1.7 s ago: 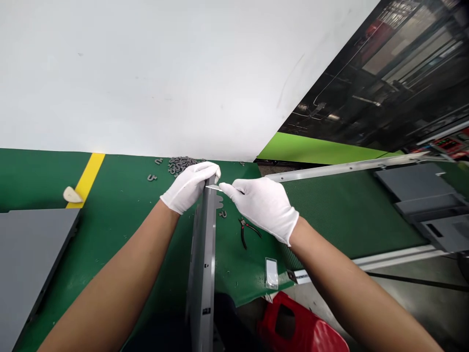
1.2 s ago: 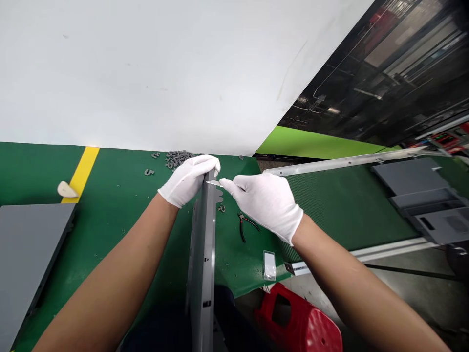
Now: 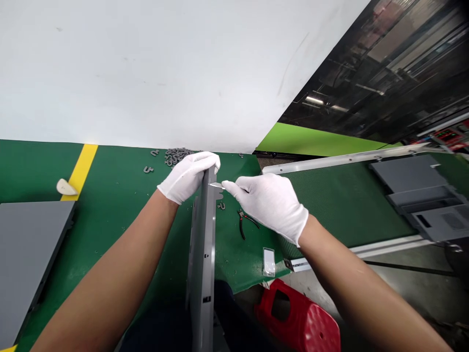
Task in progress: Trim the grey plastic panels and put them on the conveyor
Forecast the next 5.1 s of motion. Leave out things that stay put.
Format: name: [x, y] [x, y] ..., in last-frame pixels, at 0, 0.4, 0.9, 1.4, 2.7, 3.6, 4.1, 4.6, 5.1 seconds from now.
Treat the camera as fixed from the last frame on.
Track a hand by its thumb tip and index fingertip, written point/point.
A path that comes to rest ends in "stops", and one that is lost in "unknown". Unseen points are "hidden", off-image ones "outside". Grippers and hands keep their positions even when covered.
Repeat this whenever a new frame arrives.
grey plastic panel: [203, 260] [202, 261] [203, 256] [201, 266] [201, 280] stops
utility knife: [228, 187] [227, 192] [257, 202] [263, 286] [226, 318] [227, 333] [226, 339] [246, 317] [220, 297]
left hand: [217, 161]/[216, 175] [217, 161]/[216, 174] [223, 185]/[216, 156] unknown
right hand: [224, 184]/[247, 200] [222, 186]/[247, 201] [259, 188]/[252, 214] [259, 281]/[261, 312] [228, 330]/outside [229, 335]/outside [228, 342]/outside [234, 328]/outside [231, 289]/[247, 329]

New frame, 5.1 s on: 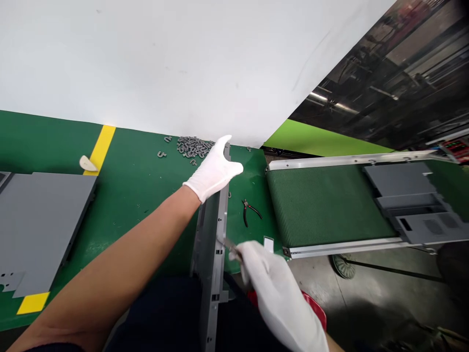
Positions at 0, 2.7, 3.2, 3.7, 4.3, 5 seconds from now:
grey plastic panel: [212, 244] [214, 222] [215, 242] [216, 275] [206, 264] [207, 245]
utility knife: [234, 251] hidden hidden [304, 286] [249, 198] [234, 176]
left hand: [240, 171]/[232, 138] outside/[223, 309] unknown

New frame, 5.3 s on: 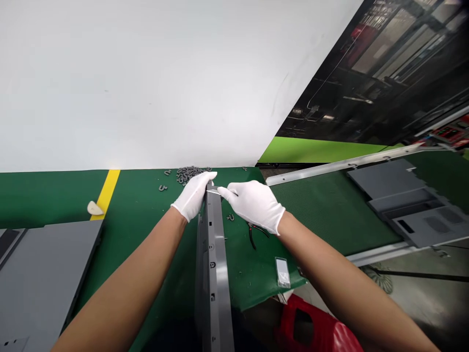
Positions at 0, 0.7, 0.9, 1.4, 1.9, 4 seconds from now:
utility knife: [225, 193] [225, 194] [225, 194] [226, 195] [225, 196] [247, 193]
left hand: [217, 172]/[212, 185] [218, 173]/[213, 185] [218, 174]/[214, 185] [219, 174]/[214, 186] [219, 174]/[213, 186] [221, 177]/[222, 181]
right hand: [219, 189]/[235, 204] [220, 192]/[238, 202] [221, 193]/[239, 203] [222, 194]/[240, 204] [222, 195]/[241, 205] [251, 182]/[242, 206]

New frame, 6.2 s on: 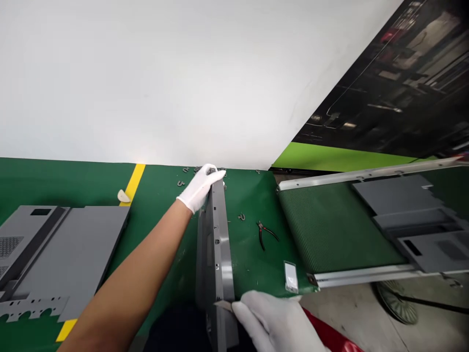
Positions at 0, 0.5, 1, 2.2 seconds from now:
grey plastic panel: [215, 259] [212, 267] stops
utility knife: hidden [226, 315] [227, 319] [224, 333]

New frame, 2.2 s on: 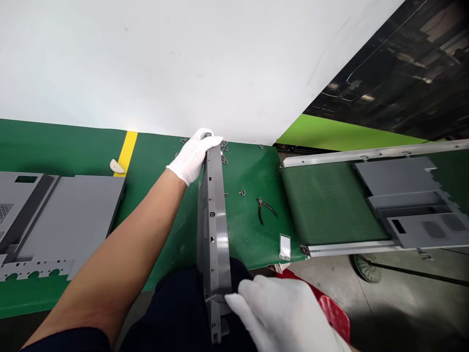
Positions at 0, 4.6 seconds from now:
grey plastic panel: [213, 238] outside
utility knife: [227, 299] [200, 248]
left hand: [224, 140]/[215, 140] [203, 240]/[198, 250]
right hand: [237, 289]/[255, 314] [197, 260]/[192, 268]

